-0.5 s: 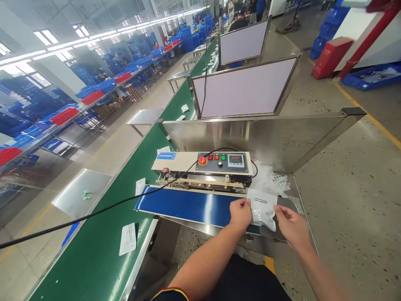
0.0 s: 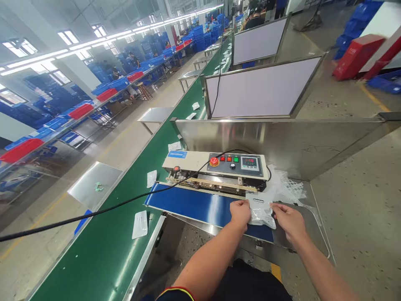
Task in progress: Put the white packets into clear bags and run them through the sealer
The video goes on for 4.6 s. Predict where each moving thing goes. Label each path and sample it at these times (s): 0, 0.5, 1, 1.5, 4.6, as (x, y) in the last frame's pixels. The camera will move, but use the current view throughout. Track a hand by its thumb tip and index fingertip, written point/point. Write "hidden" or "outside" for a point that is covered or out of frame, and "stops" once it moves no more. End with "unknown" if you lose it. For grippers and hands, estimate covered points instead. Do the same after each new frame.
white packet in clear bag: (261, 210) (228, 205) (228, 205) (228, 205) hidden
white packet in clear bag: (140, 224) (140, 224) (140, 219) (141, 211) (117, 191)
left hand: (251, 197)/(250, 205) (199, 198)/(201, 198) unknown
right hand: (271, 204)/(270, 207) (260, 212)/(262, 215) unknown

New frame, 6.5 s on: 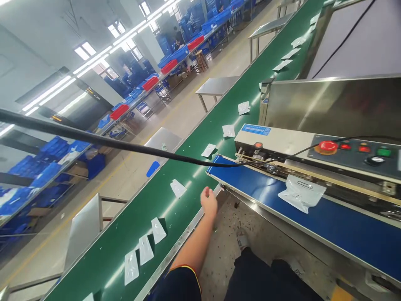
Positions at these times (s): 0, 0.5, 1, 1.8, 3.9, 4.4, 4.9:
white packet in clear bag: (178, 188) (185, 180) (218, 192) outside (313, 196) stops
white packet in clear bag: (158, 230) (158, 230) (158, 230) (158, 230) (158, 230) (191, 185) (203, 195)
left hand: (211, 188)/(210, 186) (190, 184)/(188, 184) unknown

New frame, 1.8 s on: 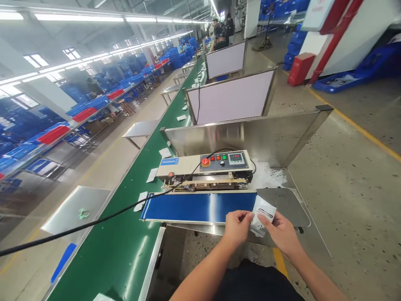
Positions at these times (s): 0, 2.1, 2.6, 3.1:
white packet in clear bag: (262, 215) (220, 200) stops
white packet in clear bag: outside outside (122, 254) (112, 262)
left hand: (253, 214)/(254, 215) (178, 218)/(182, 216) (141, 238)/(138, 240) (136, 235)/(139, 230)

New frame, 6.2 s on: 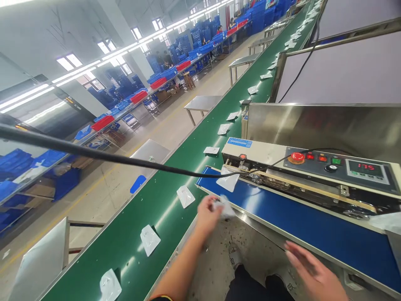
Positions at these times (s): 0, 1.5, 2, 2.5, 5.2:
white packet in clear bag: (224, 207) (317, 212) (317, 212) (317, 212) hidden
white packet in clear bag: (185, 196) (185, 196) (193, 190) (200, 182) (206, 156)
white packet in clear bag: (150, 240) (150, 240) (150, 240) (150, 240) (210, 193)
left hand: (222, 207)/(218, 201) (239, 183)/(240, 187) unknown

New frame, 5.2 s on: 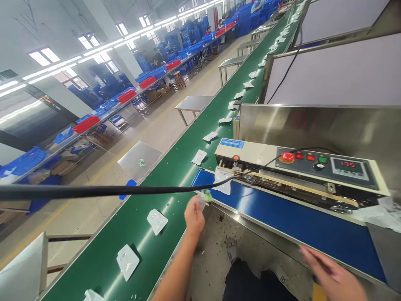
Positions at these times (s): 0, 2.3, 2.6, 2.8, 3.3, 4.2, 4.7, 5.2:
white packet in clear bag: (204, 198) (218, 178) stops
white packet in clear bag: (157, 221) (186, 201) (213, 213) (268, 232) (352, 244) (290, 206) stops
white packet in clear bag: (128, 262) (128, 262) (128, 262) (128, 262) (128, 262) (128, 262) (171, 196) (201, 206)
left hand: (199, 200)/(202, 199) (187, 200)/(184, 201) (209, 212)/(208, 215) (275, 231)/(264, 229) (356, 226)/(350, 234) (269, 197)/(266, 198) (179, 195)/(174, 195) (199, 209)/(197, 203)

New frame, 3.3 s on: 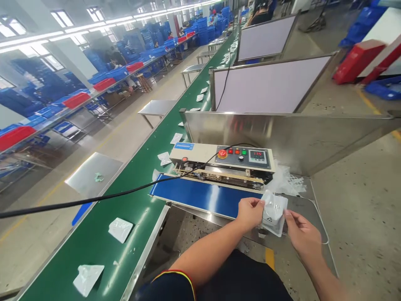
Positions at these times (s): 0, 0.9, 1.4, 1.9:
white packet in clear bag: (273, 212) (241, 194) stops
white packet in clear bag: (120, 229) (120, 229) (132, 210) (154, 213)
left hand: (265, 200)/(264, 206) (216, 191)/(216, 192) (143, 206)/(138, 207) (159, 216)/(158, 211)

